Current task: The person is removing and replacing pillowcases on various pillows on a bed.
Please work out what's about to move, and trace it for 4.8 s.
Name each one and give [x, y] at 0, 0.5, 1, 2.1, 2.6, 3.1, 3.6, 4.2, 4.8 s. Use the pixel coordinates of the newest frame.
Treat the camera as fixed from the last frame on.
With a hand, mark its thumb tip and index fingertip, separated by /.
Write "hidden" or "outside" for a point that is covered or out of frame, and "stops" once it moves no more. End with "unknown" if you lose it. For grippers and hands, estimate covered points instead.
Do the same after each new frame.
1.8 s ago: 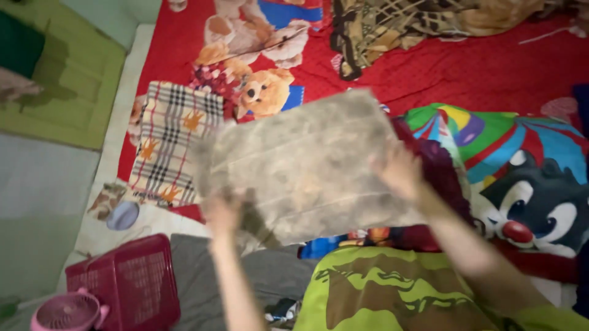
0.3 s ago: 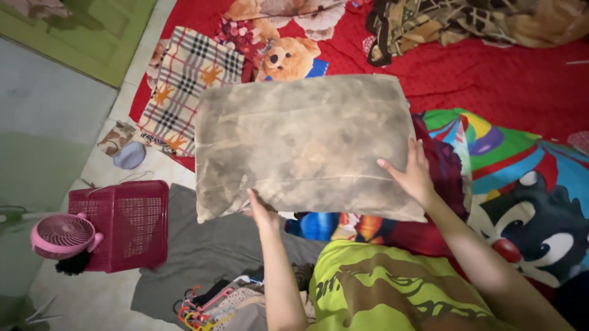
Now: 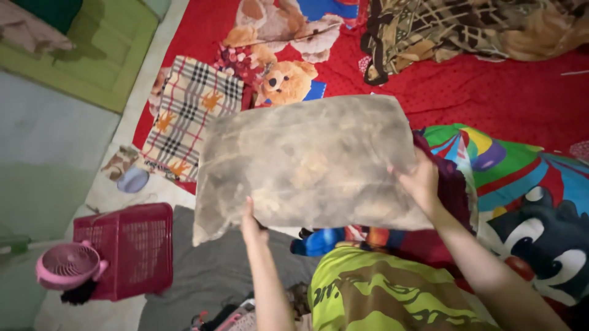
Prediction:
bare stained beige pillow: [308, 165] [359, 73] [469, 118] stops
maroon and blue superhero pillowcase: [442, 207] [442, 207] [378, 200] [339, 186] [329, 176] [352, 27] [349, 96] stops
colorful cartoon cat pillowcase: [515, 207] [515, 207] [515, 207] [515, 207] [515, 207] [515, 207] [515, 207] [515, 207] [452, 226]
left hand: [247, 196]/[251, 192] [260, 104]/[259, 104] [299, 209]/[279, 202] [291, 177]/[291, 183] [193, 108]/[190, 107] [211, 21]/[209, 20] [315, 180]/[316, 168] [337, 207]/[324, 183] [327, 244]/[326, 253]
right hand: [388, 168]/[410, 147] [474, 66]/[494, 46] [427, 209]/[441, 183] [370, 232]/[382, 190] [506, 143]/[508, 133] [537, 57]/[528, 47] [415, 190]/[415, 177] [394, 222]/[411, 194] [419, 271]/[423, 238]

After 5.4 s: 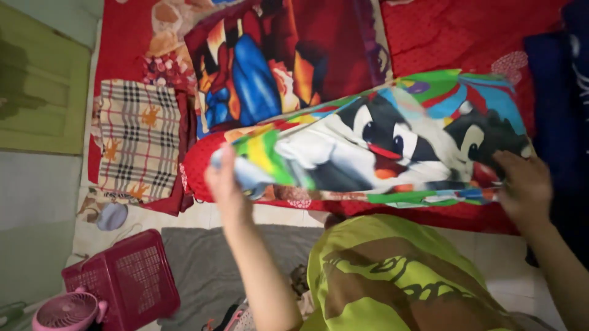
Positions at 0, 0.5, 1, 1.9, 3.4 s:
colorful cartoon cat pillowcase: [377, 143] [314, 167] [293, 214] [295, 116] [268, 155]
left hand: [227, 152]/[235, 158] [363, 231]/[329, 161] [267, 304]/[258, 273] [194, 287]/[206, 269] [287, 189]/[276, 171]
right hand: [497, 185]/[494, 160] [386, 201]/[386, 191] [377, 175]/[359, 150] [437, 105]/[424, 77] [337, 87]/[350, 46]

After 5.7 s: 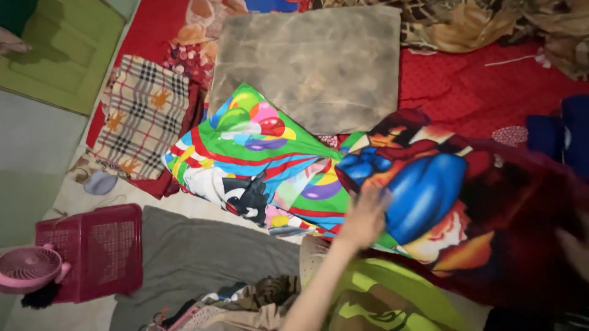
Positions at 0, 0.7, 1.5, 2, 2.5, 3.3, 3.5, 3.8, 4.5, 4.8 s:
bare stained beige pillow: [311, 69] [311, 69] [315, 48] [352, 110] [411, 210] [376, 181] [366, 188] [355, 199] [363, 217] [359, 216]
maroon and blue superhero pillowcase: [465, 207] [406, 121] stops
colorful cartoon cat pillowcase: [267, 165] [267, 165] [267, 165] [267, 165] [267, 165] [267, 165] [267, 165] [267, 165] [251, 169] [237, 166]
left hand: [381, 218]/[387, 191] [336, 183]/[322, 161] [333, 135]/[318, 120] [273, 124]/[304, 110] [295, 237]/[326, 212] [302, 234]/[300, 222] [261, 195]/[265, 193] [298, 180]/[288, 158] [286, 173]/[287, 164] [284, 149]/[284, 148]

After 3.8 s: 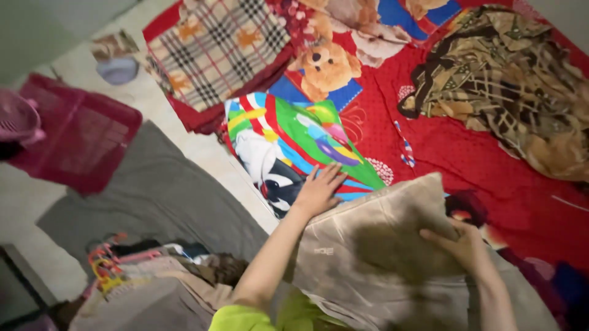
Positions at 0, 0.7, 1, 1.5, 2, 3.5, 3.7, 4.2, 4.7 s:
bare stained beige pillow: [405, 262] [407, 286] [417, 290] [438, 290] [435, 270] [460, 265] [459, 278] [457, 273] [472, 274]
colorful cartoon cat pillowcase: [294, 152] [300, 159] [298, 152] [313, 163] [331, 171] [332, 169] [334, 179] [331, 176] [366, 187]
left hand: [340, 199]/[343, 172] [333, 185]/[337, 176] [357, 167]/[356, 165] [349, 205]/[361, 192] [304, 262]/[302, 234] [342, 258]/[349, 229] [324, 252]/[317, 225] [340, 275]/[345, 259] [372, 280]/[371, 268]
right hand: [425, 235]/[428, 230] [436, 257]/[436, 241] [409, 233]/[424, 207] [389, 200]/[420, 189] [425, 171]/[450, 155] [366, 200]/[369, 206] [346, 237]/[350, 222] [352, 253]/[352, 248] [388, 221]/[383, 214]

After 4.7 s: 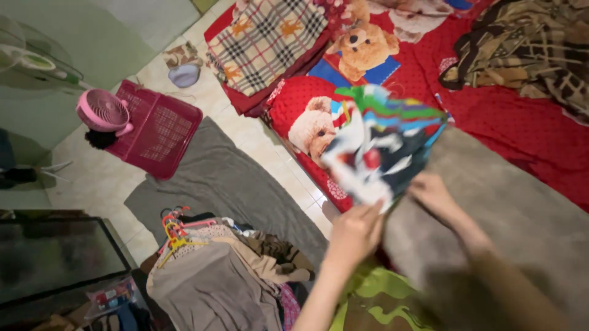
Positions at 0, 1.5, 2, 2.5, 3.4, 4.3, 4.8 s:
bare stained beige pillow: [488, 230] [518, 230] [527, 234] [516, 231] [515, 235] [507, 238] [504, 246]
colorful cartoon cat pillowcase: [382, 147] [375, 80] [374, 94] [353, 99] [352, 127] [352, 143] [358, 163]
left hand: [379, 222]/[379, 211] [397, 104]/[400, 98] [434, 150]/[434, 146] [422, 138]/[408, 127] [435, 156]/[439, 152] [408, 175]/[396, 179] [343, 131]/[329, 115]
right hand: [406, 185]/[401, 179] [417, 143]/[435, 128] [433, 149]/[436, 118] [405, 166]/[406, 149] [399, 183]/[406, 163] [384, 199]/[385, 183] [359, 213]/[363, 196]

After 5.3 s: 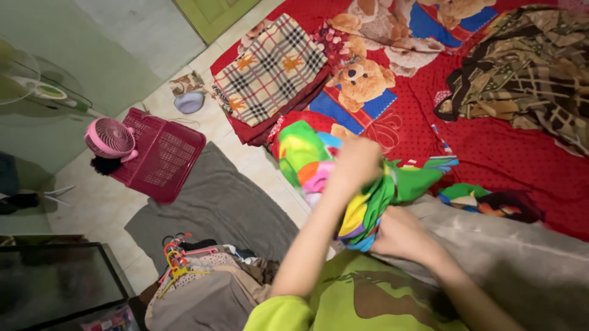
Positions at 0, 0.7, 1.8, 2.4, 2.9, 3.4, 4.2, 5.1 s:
bare stained beige pillow: [506, 267] [511, 256] [502, 248] [505, 254] [483, 250] [480, 220] [480, 187] [480, 190]
colorful cartoon cat pillowcase: [359, 184] [367, 156] [366, 151] [369, 165] [370, 151] [412, 125] [364, 130] [398, 88]
left hand: [373, 167]/[372, 164] [356, 169]/[344, 172] [380, 205]/[374, 205] [344, 177]/[334, 185] [302, 189]/[312, 192] [339, 208]/[342, 206] [358, 175]/[348, 179] [445, 128]/[416, 115]
right hand: [359, 239]/[357, 214] [390, 202]/[394, 191] [404, 192]/[407, 185] [405, 188]/[410, 182] [431, 181]/[425, 177] [547, 111]/[541, 115] [381, 202]/[390, 172] [476, 129]/[472, 129]

